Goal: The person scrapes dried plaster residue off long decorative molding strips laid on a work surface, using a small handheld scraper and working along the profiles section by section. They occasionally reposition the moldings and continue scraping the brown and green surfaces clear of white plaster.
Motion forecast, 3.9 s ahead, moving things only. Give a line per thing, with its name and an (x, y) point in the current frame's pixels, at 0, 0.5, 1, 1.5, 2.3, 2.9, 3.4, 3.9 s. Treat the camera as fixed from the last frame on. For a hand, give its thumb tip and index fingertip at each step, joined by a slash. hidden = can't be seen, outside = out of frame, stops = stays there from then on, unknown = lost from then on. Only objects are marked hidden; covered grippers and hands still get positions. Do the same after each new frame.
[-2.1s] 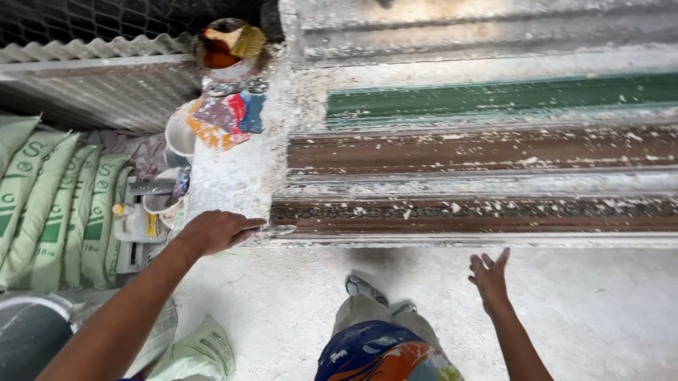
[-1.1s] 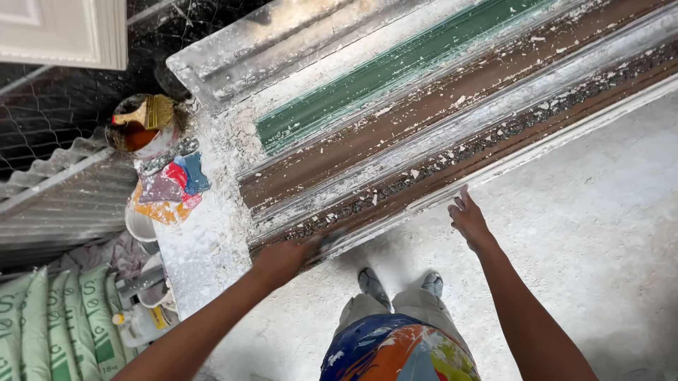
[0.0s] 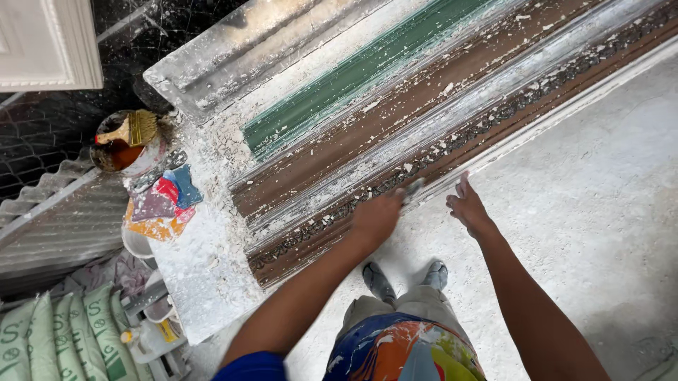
small metal scraper: (409, 190) (350, 242) (426, 186) (548, 106) (563, 98) (573, 92) (568, 87) outside
left hand: (392, 205)/(394, 198) (335, 262)/(344, 241) (413, 193)/(411, 190) (533, 114)/(523, 116) (608, 77)/(596, 78) (562, 101)/(566, 91) (568, 97)/(563, 90) outside
right hand: (443, 193)/(466, 166) (437, 195)/(461, 171) (479, 190)/(497, 168) (529, 140)/(550, 117) (574, 122)/(566, 110) (630, 77)/(651, 58) outside outside

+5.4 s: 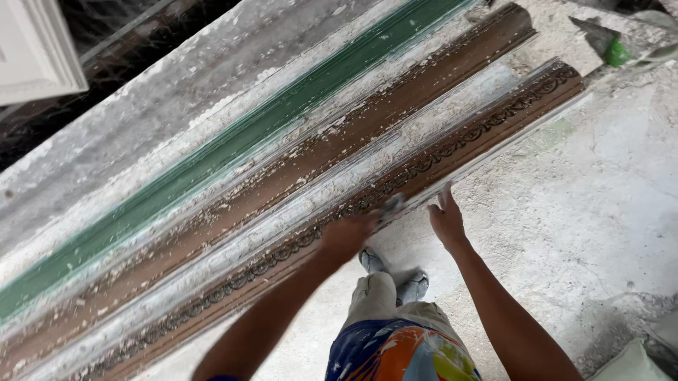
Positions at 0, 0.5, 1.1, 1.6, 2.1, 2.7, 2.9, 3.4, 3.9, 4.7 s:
small metal scraper: (388, 207) (402, 201) (399, 209) (474, 159) (431, 201) (466, 181) (443, 194) (546, 125) (577, 111) (590, 107)
left hand: (370, 224)/(374, 214) (372, 231)/(383, 211) (374, 228)/(389, 211) (456, 173)/(470, 157) (416, 225)/(421, 208) (435, 205)/(451, 187) (421, 212)/(438, 189) (529, 142)/(522, 141) (561, 124)/(555, 118) (561, 127)/(564, 113)
right hand: (429, 201)/(449, 174) (454, 188)/(479, 166) (490, 176)/(494, 165) (534, 155)/(527, 147) (539, 124)/(528, 129) (538, 128)/(529, 128) (538, 125)/(528, 130) (540, 124)/(528, 126) (533, 134)/(526, 133) (589, 115)/(547, 121)

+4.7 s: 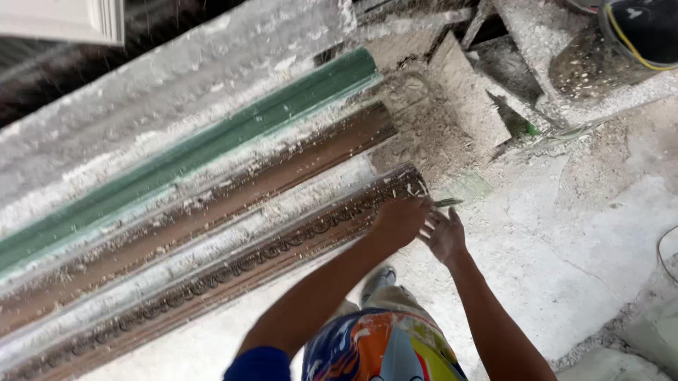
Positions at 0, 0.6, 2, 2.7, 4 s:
small metal scraper: (442, 203) (400, 232) (351, 280) (347, 248) (232, 306)
left hand: (416, 218)/(423, 204) (396, 257)/(398, 251) (347, 308)/(339, 283) (401, 248)/(365, 254) (280, 300)/(249, 309)
right hand: (452, 204)/(424, 201) (442, 181)/(430, 181) (423, 176)/(426, 176) (352, 249)/(313, 222) (297, 261)/(270, 246)

